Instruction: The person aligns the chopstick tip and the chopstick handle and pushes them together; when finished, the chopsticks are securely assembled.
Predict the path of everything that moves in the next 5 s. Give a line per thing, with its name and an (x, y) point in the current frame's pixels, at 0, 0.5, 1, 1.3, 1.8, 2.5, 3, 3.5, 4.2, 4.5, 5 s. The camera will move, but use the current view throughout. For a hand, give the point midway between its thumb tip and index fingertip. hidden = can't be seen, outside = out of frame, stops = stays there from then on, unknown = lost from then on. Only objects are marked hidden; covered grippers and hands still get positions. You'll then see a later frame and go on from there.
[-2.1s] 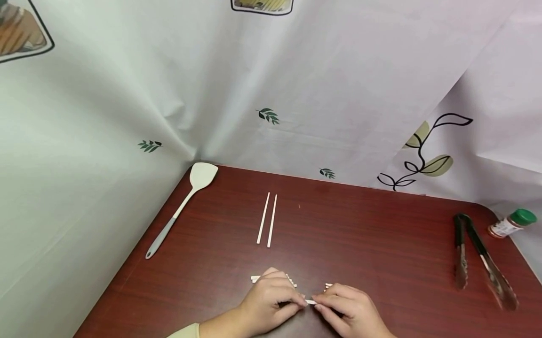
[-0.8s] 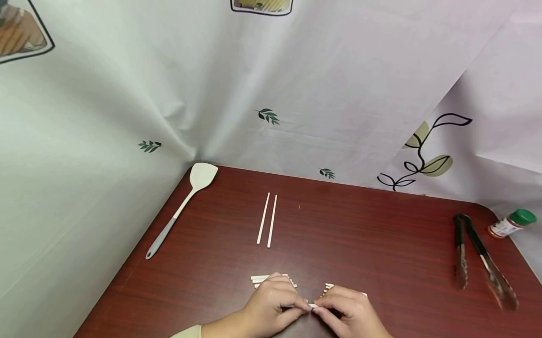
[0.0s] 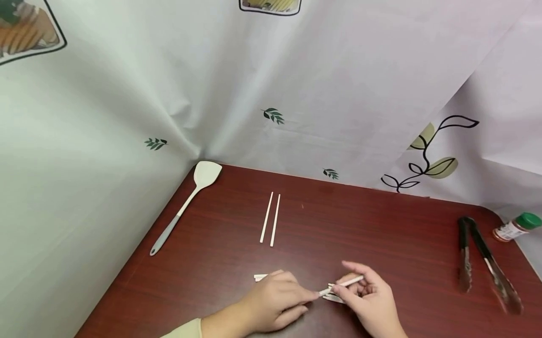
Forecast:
white chopstick: (329, 290) (328, 279) (317, 243) (309, 241) (302, 239) (293, 229) (288, 225) stops
left hand: (310, 309) (319, 316) (312, 271) (308, 265) (301, 262) (292, 250) (285, 243) (284, 242) (283, 241) (283, 242) (281, 248)
right hand: (337, 281) (334, 253) (316, 219) (308, 218) (299, 221) (290, 213) (285, 209) (285, 208) (282, 206) (286, 201) (318, 194)

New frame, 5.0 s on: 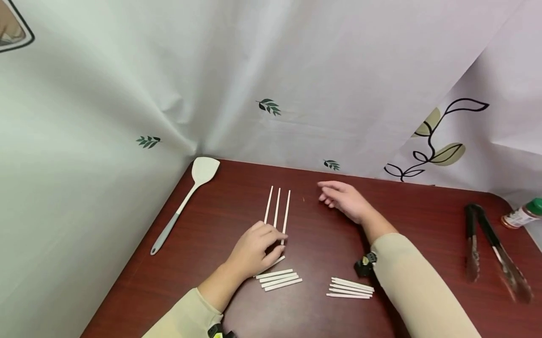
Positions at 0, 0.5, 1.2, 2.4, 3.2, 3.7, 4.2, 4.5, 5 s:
white chopstick handle: (273, 265) (274, 263) (275, 274) (276, 276) (286, 280) (293, 288) (300, 296) (303, 299) (302, 301)
white chopstick tip: (352, 283) (352, 283) (348, 284) (353, 283) (358, 282) (345, 296) (330, 299) (326, 302) (320, 306)
left hand: (282, 244) (274, 260) (283, 276) (285, 280) (293, 283) (299, 291) (304, 299) (304, 302) (305, 307)
right hand: (319, 188) (368, 221) (334, 287) (337, 286) (344, 283) (327, 296) (325, 304) (321, 307) (315, 313)

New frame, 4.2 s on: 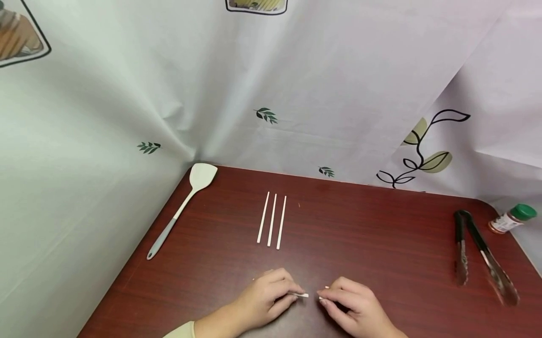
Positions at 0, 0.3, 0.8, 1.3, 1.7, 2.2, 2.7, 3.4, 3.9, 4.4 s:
white chopstick handle: (295, 294) (298, 297) (296, 300) (298, 299) (300, 299) (303, 301) (305, 302) (311, 285) (313, 260) (307, 260)
white chopstick tip: (324, 300) (320, 302) (315, 306) (315, 303) (315, 302) (314, 303) (314, 303) (340, 262) (324, 236) (314, 226)
left hand: (299, 300) (299, 304) (300, 309) (299, 308) (299, 308) (301, 310) (303, 311) (304, 305) (308, 285) (306, 276)
right hand: (319, 304) (315, 307) (309, 313) (310, 312) (311, 310) (309, 313) (310, 311) (339, 259) (321, 234) (312, 218)

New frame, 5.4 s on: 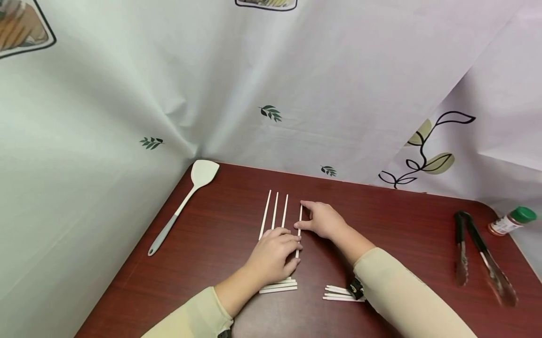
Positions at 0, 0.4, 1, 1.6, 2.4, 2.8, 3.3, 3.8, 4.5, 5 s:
white chopstick tip: (340, 288) (340, 288) (340, 288) (340, 288) (340, 288) (347, 291) (349, 291) (349, 291) (351, 285) (346, 277)
left hand: (297, 257) (295, 248) (291, 248) (293, 248) (276, 273) (280, 284) (282, 287) (281, 287) (279, 279) (279, 272)
right hand: (296, 214) (292, 208) (291, 208) (321, 207) (349, 265) (337, 286) (332, 292) (333, 295) (337, 287) (341, 278)

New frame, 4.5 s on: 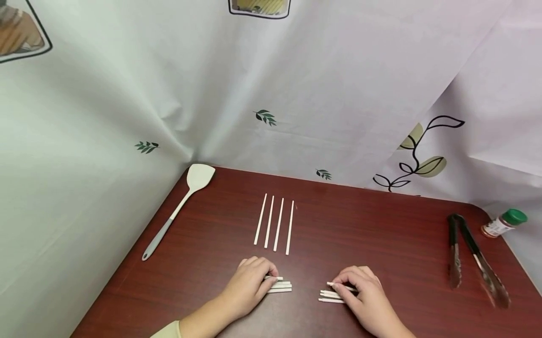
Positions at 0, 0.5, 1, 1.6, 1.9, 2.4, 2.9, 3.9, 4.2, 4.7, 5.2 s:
white chopstick handle: (271, 278) (274, 270) (287, 287) (295, 300) (300, 304) (301, 306) (304, 309) (313, 293) (312, 294) (313, 273) (311, 262)
white chopstick tip: (344, 287) (339, 278) (319, 297) (311, 304) (310, 306) (312, 308) (310, 311) (334, 267) (325, 254) (319, 235) (318, 230)
left hand: (274, 282) (274, 275) (287, 293) (295, 307) (297, 312) (298, 313) (301, 317) (306, 318) (312, 314) (314, 288) (311, 277)
right hand: (331, 290) (335, 281) (315, 302) (308, 310) (308, 313) (308, 314) (307, 318) (331, 267) (323, 246) (317, 226) (316, 226)

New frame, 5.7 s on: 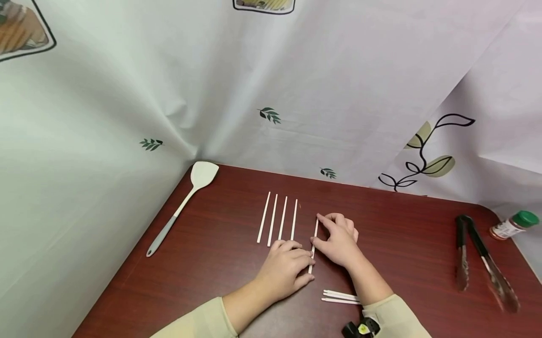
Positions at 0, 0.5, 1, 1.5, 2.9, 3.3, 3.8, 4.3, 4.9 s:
white chopstick handle: (312, 259) (307, 247) (306, 243) stops
white chopstick tip: (316, 230) (307, 219) stops
left hand: (312, 274) (306, 259) (304, 255) (304, 253) (302, 262) (289, 269) (279, 279) (282, 289) (284, 291)
right hand: (312, 228) (304, 229) (302, 228) (302, 227) (357, 223) (373, 228) (353, 270) (336, 295) (331, 305)

